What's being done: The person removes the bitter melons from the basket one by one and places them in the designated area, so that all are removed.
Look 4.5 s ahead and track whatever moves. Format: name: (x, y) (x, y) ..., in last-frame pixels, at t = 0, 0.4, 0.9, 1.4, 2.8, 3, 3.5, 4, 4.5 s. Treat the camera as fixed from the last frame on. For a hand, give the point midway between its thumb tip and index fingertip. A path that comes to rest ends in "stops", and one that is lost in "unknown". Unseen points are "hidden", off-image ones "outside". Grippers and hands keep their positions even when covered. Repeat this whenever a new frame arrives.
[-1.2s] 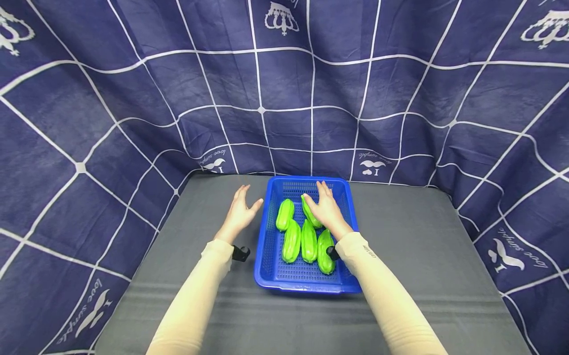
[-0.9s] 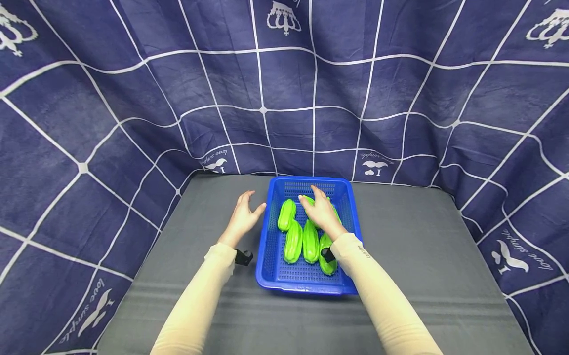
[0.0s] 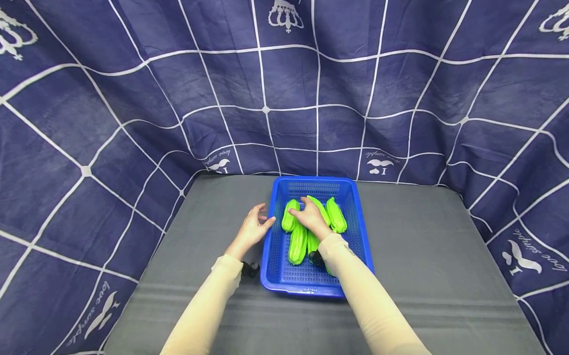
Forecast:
green bitter melon: (290, 216) (290, 216) (289, 214) (290, 215) (301, 195) (313, 189) (341, 186) (355, 186) (371, 189)
right hand: (293, 205) (291, 207) (288, 212) (288, 213) (301, 195) (313, 190) (344, 188) (359, 187) (375, 190)

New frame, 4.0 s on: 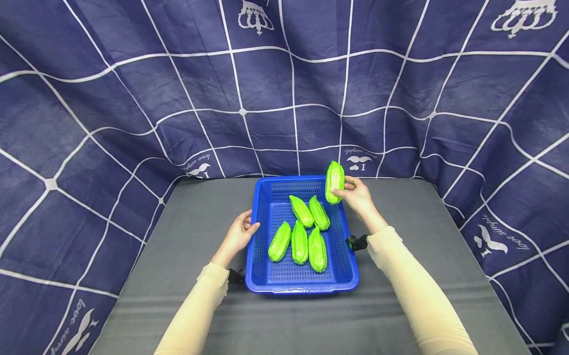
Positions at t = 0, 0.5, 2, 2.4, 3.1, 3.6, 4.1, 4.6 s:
green bitter melon: (334, 183) (349, 186) (362, 214) (362, 217) stops
right hand: (338, 184) (354, 186) (368, 215) (367, 218) (370, 219) (373, 220) (375, 203) (363, 186)

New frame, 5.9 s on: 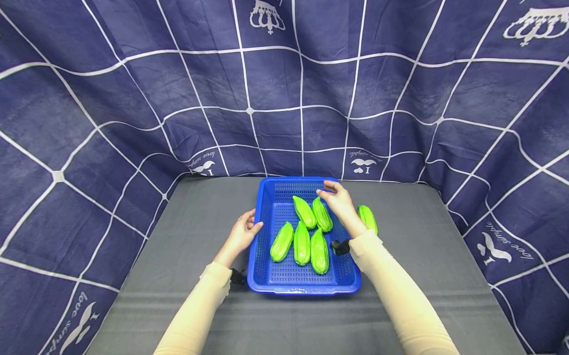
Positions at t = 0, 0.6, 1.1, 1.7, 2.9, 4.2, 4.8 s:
green bitter melon: (305, 212) (305, 212) (305, 212) (302, 211) (299, 209) (321, 192) (341, 187)
right hand: (319, 187) (307, 199) (302, 206) (299, 212) (298, 213) (323, 195) (346, 191)

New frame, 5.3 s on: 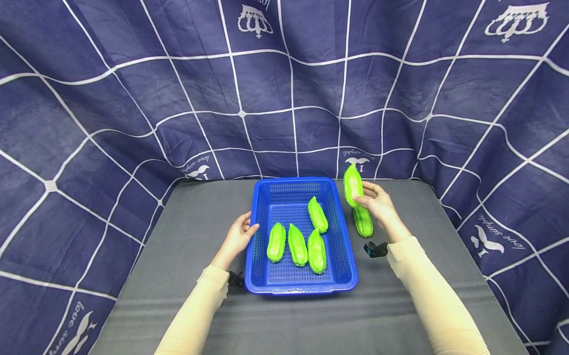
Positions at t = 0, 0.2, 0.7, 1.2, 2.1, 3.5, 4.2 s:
green bitter melon: (353, 186) (359, 188) (375, 196) (379, 207) (380, 218) stops
right hand: (358, 190) (365, 191) (380, 200) (386, 210) (387, 222) (390, 214) (373, 190)

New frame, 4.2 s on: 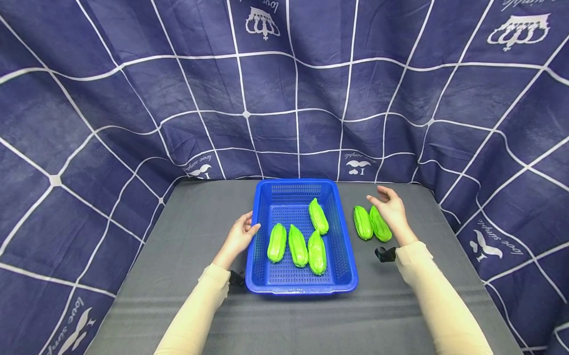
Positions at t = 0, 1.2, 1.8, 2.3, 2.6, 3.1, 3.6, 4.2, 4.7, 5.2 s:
right hand: (374, 193) (331, 187) (322, 191) (316, 199) (314, 202) (313, 206) (313, 211) (312, 217) stops

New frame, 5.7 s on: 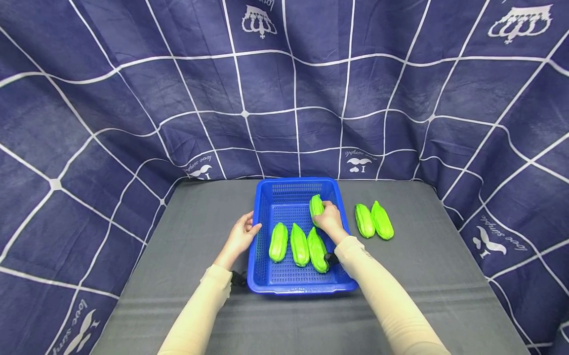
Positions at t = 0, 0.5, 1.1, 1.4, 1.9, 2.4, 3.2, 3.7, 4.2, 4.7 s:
green bitter melon: (317, 210) (316, 202) (337, 195) (359, 193) (384, 201) (397, 211) (399, 225) (401, 226) (399, 226) hidden
right hand: (317, 211) (318, 202) (342, 196) (364, 196) (390, 203) (404, 214) (406, 229) (406, 229) (405, 216) (383, 197)

